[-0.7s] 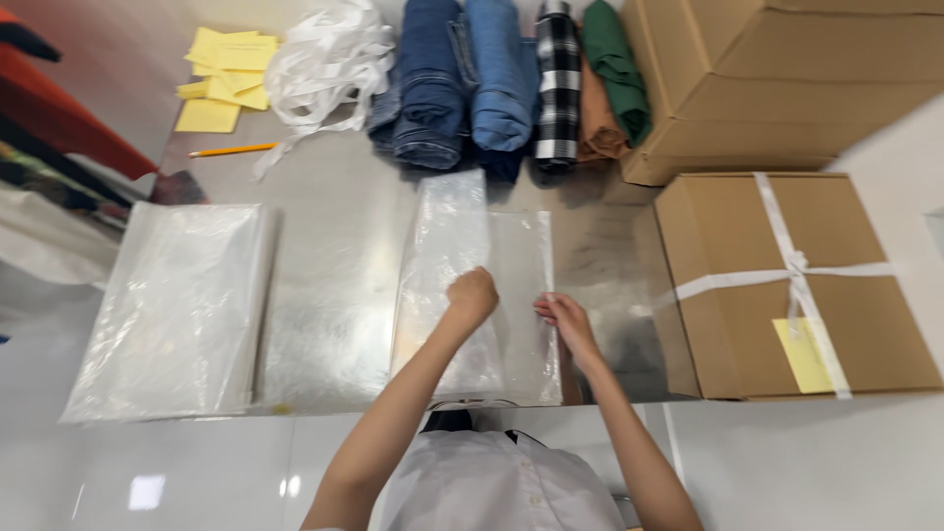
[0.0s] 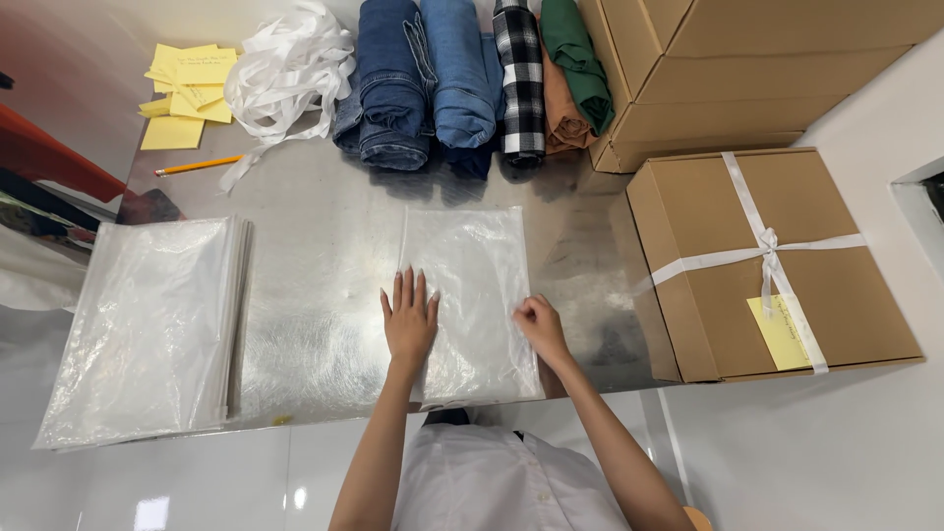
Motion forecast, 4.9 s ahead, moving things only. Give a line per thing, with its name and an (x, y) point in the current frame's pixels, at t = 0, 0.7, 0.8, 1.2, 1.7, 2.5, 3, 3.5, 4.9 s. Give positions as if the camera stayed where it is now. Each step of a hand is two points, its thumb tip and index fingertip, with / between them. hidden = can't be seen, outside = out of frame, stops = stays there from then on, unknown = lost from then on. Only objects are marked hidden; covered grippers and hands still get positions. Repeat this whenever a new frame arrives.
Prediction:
clear plastic bag: (469, 305) (472, 312) (465, 315) (383, 322) (106, 326) (125, 328) (106, 330) stops
left hand: (438, 293)/(423, 273) (420, 307)/(410, 304) (417, 312)/(408, 309) (347, 304)/(343, 297) (38, 316)/(34, 314) (131, 273)/(120, 250) (128, 275)/(132, 254) (129, 276)/(131, 252) (94, 353)/(91, 328)
right hand: (516, 315)/(524, 318) (525, 301)/(539, 295) (519, 304)/(535, 300) (424, 318)/(451, 311) (238, 304)/(250, 304) (211, 314)/(229, 318) (145, 278)/(165, 246) (167, 264)/(197, 232) (187, 268)/(208, 237)

